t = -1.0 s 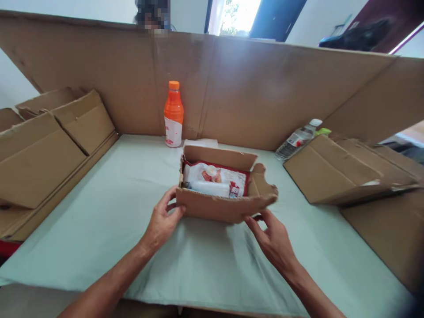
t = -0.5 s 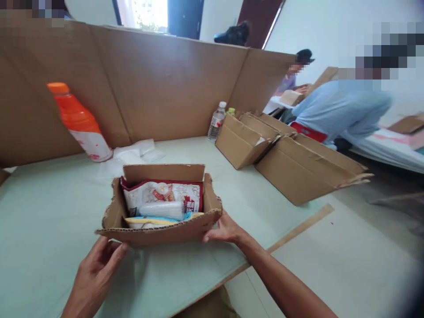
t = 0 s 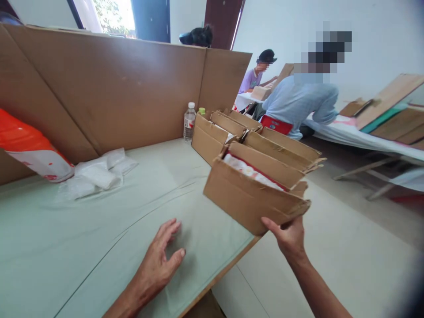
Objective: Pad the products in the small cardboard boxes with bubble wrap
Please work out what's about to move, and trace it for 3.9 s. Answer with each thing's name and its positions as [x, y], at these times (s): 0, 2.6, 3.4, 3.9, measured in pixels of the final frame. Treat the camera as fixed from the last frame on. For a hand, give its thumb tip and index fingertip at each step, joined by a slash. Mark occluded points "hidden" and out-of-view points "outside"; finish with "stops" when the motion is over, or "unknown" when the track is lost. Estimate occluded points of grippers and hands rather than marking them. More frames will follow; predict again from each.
small cardboard box with red snack packets: hidden hidden [14, 247] [2, 265]
right hand: [260, 215]/[279, 198] [136, 276]/[127, 254] [112, 232]/[93, 216] [111, 177]/[105, 176]

